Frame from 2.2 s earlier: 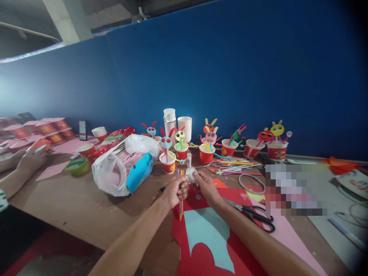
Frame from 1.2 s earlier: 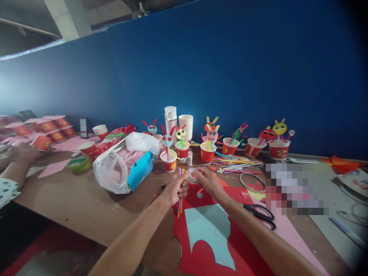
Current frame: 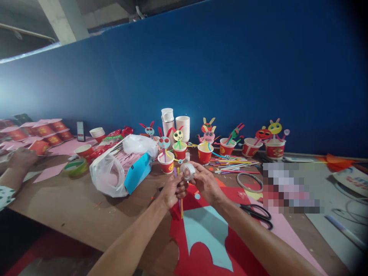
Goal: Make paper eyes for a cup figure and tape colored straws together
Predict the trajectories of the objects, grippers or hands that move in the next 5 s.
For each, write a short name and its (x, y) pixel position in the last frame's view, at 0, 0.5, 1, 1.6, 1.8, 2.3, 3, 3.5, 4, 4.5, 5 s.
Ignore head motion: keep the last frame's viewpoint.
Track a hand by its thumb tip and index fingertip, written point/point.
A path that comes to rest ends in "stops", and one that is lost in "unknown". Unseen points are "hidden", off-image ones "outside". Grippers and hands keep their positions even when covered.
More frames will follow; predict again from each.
left hand: (185, 173)/(184, 176) (185, 173)/(184, 178) (185, 173)/(184, 177) (180, 169)/(181, 182) (179, 167)/(182, 179) (179, 167)/(183, 182) (180, 169)/(182, 181) (182, 169)/(183, 179) stops
right hand: (193, 175)/(189, 164) (192, 177)/(189, 164) (194, 177)/(189, 163) (189, 180)/(182, 168) (187, 181)/(181, 169) (188, 180)/(188, 176) (193, 176)/(192, 174) (192, 177)/(192, 173) (193, 178)/(191, 175) (194, 181)/(191, 176) (191, 178)/(193, 176)

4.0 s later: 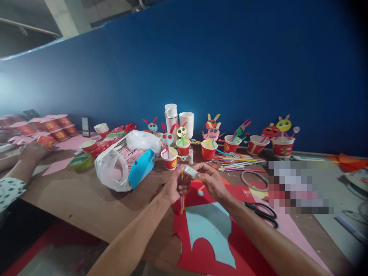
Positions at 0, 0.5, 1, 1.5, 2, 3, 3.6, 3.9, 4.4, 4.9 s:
bundle of colored straws: (182, 189) (182, 190) (179, 185) (180, 189) (179, 182) (181, 186) (180, 185) (179, 185) (179, 185) (180, 189)
left hand: (185, 167)/(186, 176) (184, 166)/(187, 175) (186, 167)/(187, 173) (183, 165)/(185, 176) (192, 172)/(189, 170) (190, 171)/(188, 174) (192, 172)/(191, 172) (188, 167)/(189, 171) (190, 168)/(188, 171) (189, 174)/(189, 178)

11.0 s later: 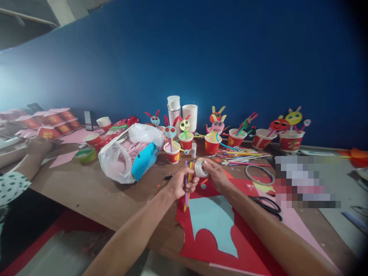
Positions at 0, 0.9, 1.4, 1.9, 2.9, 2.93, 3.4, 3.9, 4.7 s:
roll of clear tape: (201, 169) (194, 158) (194, 160) (193, 160) (192, 161) (192, 161) (197, 170) (203, 167) (199, 174)
bundle of colored straws: (187, 186) (184, 167) (185, 169) (187, 169) (184, 167) (184, 168) (188, 168) (192, 171) (191, 170)
left hand: (195, 173)/(194, 177) (198, 168)/(195, 165) (199, 169)/(196, 167) (197, 169)/(197, 169) (195, 166)/(196, 167) (196, 166)/(196, 167) (196, 165)/(195, 174) (206, 175)/(203, 175) (202, 171)/(197, 177)
right hand: (204, 163)/(198, 162) (202, 164)/(197, 160) (202, 163)/(200, 164) (200, 164)/(200, 167) (198, 164)/(195, 158) (198, 164)/(195, 159) (200, 164)/(197, 164) (207, 155)/(204, 157) (205, 158)/(202, 158)

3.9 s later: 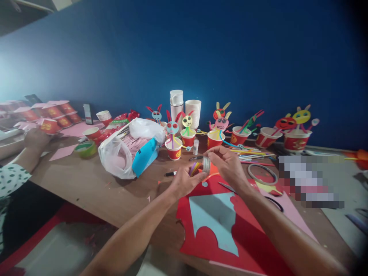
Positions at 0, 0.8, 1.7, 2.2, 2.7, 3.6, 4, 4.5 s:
roll of clear tape: (206, 165) (202, 171) (210, 171) (212, 172) (211, 174) (208, 177) (210, 182) (209, 183)
bundle of colored straws: (194, 169) (193, 168) (189, 178) (186, 176) (187, 179) (192, 167) (189, 172) (187, 180)
left hand: (208, 173)/(206, 173) (205, 169)/(199, 175) (196, 159)/(197, 166) (195, 159)/(197, 166) (194, 159)/(196, 163) (198, 162)/(198, 169) stops
right hand: (210, 153)/(207, 155) (209, 155)/(205, 156) (212, 151)/(211, 152) (207, 154)/(206, 156) (206, 156)/(204, 156) (201, 160)/(202, 155) (203, 162)/(197, 153) (202, 169)/(193, 155)

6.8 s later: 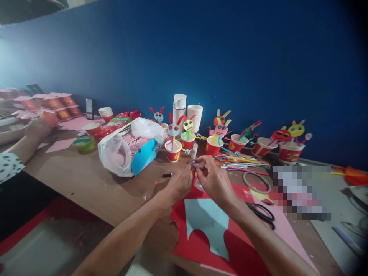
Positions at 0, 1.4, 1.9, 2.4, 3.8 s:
roll of clear tape: (200, 186) (200, 178) (201, 179) (203, 176) (201, 176)
bundle of colored straws: (194, 169) (192, 160) (195, 154) (195, 156) (194, 159)
left hand: (194, 170)/(196, 172) (193, 163)/(192, 164) (193, 158)/(194, 161) (193, 154)/(197, 160) (196, 154)/(193, 163)
right hand: (200, 169)/(198, 161) (197, 163)/(198, 158) (199, 160)/(197, 151) (201, 162)/(196, 151) (199, 161)/(195, 156)

